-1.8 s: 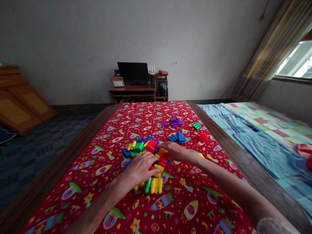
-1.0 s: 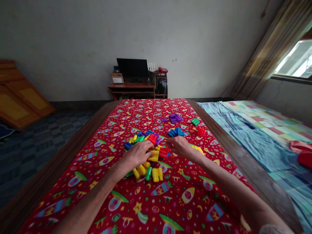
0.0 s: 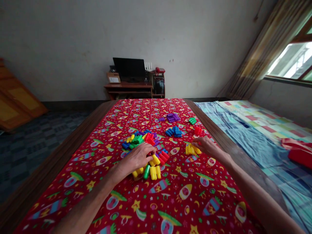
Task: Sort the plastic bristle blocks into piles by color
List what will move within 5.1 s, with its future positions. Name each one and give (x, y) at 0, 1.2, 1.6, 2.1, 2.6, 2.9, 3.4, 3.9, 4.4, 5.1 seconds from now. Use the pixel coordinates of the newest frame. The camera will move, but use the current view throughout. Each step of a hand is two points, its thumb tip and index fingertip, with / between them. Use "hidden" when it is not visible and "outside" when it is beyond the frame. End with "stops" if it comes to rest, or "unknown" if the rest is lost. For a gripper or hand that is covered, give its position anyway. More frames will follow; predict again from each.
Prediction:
yellow bristle block: (156, 159) (190, 145) (190, 144) stops
purple bristle block: (159, 157) (159, 157) (156, 149) (157, 147) (152, 142) (155, 146) (173, 114) hidden hidden hidden
left hand: (150, 157)/(153, 156) (148, 146)/(154, 143) (154, 152)/(157, 150) (156, 150)/(159, 148) (150, 145)/(153, 144) (154, 150)/(156, 143) (152, 144)/(156, 137) (151, 144)/(157, 141) (152, 145)/(157, 144) (146, 141)/(151, 140)
right hand: (194, 143)/(193, 144) (187, 141)/(193, 148) (188, 140)/(188, 143) (184, 138)/(182, 139) (167, 159)/(162, 150) (167, 151)/(163, 145) (173, 115)/(175, 119) (166, 115)/(166, 116) (160, 114)/(161, 115) (164, 119)/(164, 123)

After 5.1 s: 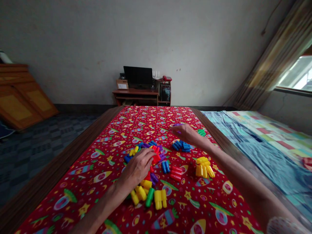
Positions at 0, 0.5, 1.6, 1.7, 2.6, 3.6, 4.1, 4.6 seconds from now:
red bristle block: (176, 174) (171, 172) (208, 143) (208, 147) (208, 147) hidden hidden hidden
red bristle block: (156, 150) (156, 150) (156, 150) (156, 150) (154, 152) (205, 143) (207, 145) (209, 146)
red bristle block: hidden hidden hidden hidden hidden (157, 151) (157, 151) (167, 145)
blue bristle block: (166, 167) (165, 161) (174, 159) stops
left hand: (152, 157)/(158, 155) (150, 157)/(153, 149) (149, 156)/(153, 149) (149, 156)/(153, 149) (149, 156)/(150, 147) (147, 156)/(152, 149) stops
right hand: (173, 132)/(172, 136) (169, 170)/(161, 169) (205, 144)/(203, 141) (207, 147)/(205, 146) (155, 161)/(153, 160) (203, 139)/(207, 142) (190, 138)/(192, 142) (167, 146)/(167, 149)

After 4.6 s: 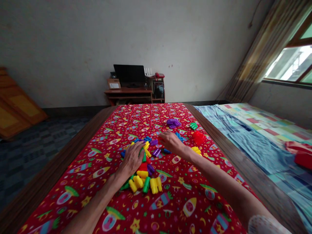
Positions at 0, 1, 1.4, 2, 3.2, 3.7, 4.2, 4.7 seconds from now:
red bristle block: (160, 139) (204, 136) (204, 136) (204, 136) (204, 136) hidden hidden hidden
yellow bristle block: (148, 153) (148, 153) (148, 153) (178, 130) (191, 145) (190, 143) (186, 147) (183, 153)
purple bristle block: (151, 169) (151, 169) (151, 169) hidden (163, 172) (164, 171) hidden hidden
left hand: (144, 150)/(146, 145) (143, 150)/(147, 145) (141, 151)/(144, 142) (137, 151)/(144, 142) (162, 175)/(169, 168) stops
right hand: (161, 140)/(161, 142) (208, 134)/(203, 132) (161, 150)/(160, 154) (186, 132)/(183, 127) (211, 140)/(211, 137) (189, 144)/(192, 143) (187, 140)/(188, 138) (185, 156)/(180, 150)

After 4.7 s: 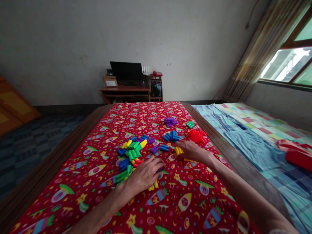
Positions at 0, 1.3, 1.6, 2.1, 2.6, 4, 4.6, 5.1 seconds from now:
yellow bristle block: (179, 151) (184, 155) stops
blue bristle block: (164, 148) hidden (166, 138) (166, 138) (166, 138) (166, 138) (166, 138) hidden
purple bristle block: (155, 150) (155, 150) (151, 150) (173, 126) (179, 117) hidden hidden hidden
purple bristle block: hidden hidden (140, 154) (142, 152) (142, 152) (176, 119) (175, 123) (174, 122)
left hand: (158, 173)/(165, 167) (156, 169)/(161, 163) (143, 155)/(146, 149) (141, 154)/(142, 149) (139, 151)/(140, 152) (135, 143)/(138, 142) (133, 145)/(138, 144) (134, 147)/(138, 144)

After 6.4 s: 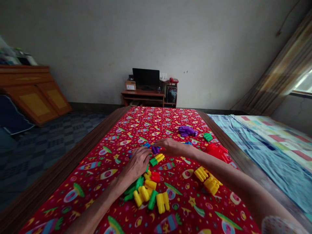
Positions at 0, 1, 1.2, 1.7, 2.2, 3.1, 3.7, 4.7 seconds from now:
purple bristle block: (156, 150) (188, 132) (188, 135) (188, 135) (188, 135) hidden hidden hidden
blue bristle block: (158, 145) (158, 145) (158, 145) (158, 145) (157, 146) (188, 147) (189, 147) hidden
blue bristle block: (147, 146) (147, 146) (147, 146) (147, 146) (147, 146) (147, 146) (152, 149) (183, 144)
left hand: (149, 155)/(154, 154) (150, 156)/(155, 155) (150, 156)/(155, 155) (150, 155)/(154, 155) (143, 150)/(147, 146) (143, 151)/(147, 149) (143, 151)/(147, 152) (143, 151)/(144, 144)
right hand: (161, 150)/(157, 152) (190, 136)/(188, 133) (190, 138)/(189, 135) (178, 138)/(177, 140) (161, 149)/(163, 149) (187, 147)/(189, 148) (157, 148)/(154, 150) (158, 153)/(157, 154)

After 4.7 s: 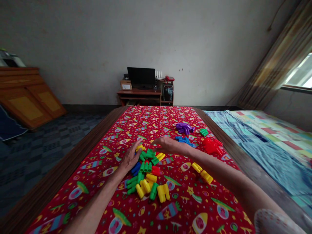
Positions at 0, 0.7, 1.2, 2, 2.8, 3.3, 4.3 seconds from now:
green bristle block: (151, 153) (207, 124) (207, 133) stops
green bristle block: (143, 156) (143, 156) (143, 156) (141, 157) (204, 125) (205, 130) (205, 130)
green bristle block: hidden (142, 157) (142, 157) (142, 157) (142, 157) (142, 157) (147, 152)
left hand: (142, 148)/(143, 141) (140, 146)/(144, 145) (140, 146)/(145, 146) (136, 146)/(141, 144) (136, 147)/(141, 144) (136, 146)/(141, 144) (140, 148)/(144, 145)
right hand: (157, 149)/(156, 150) (204, 127)/(205, 125) (207, 129)/(208, 129) (144, 158)/(141, 158) (203, 126)/(201, 127) unknown

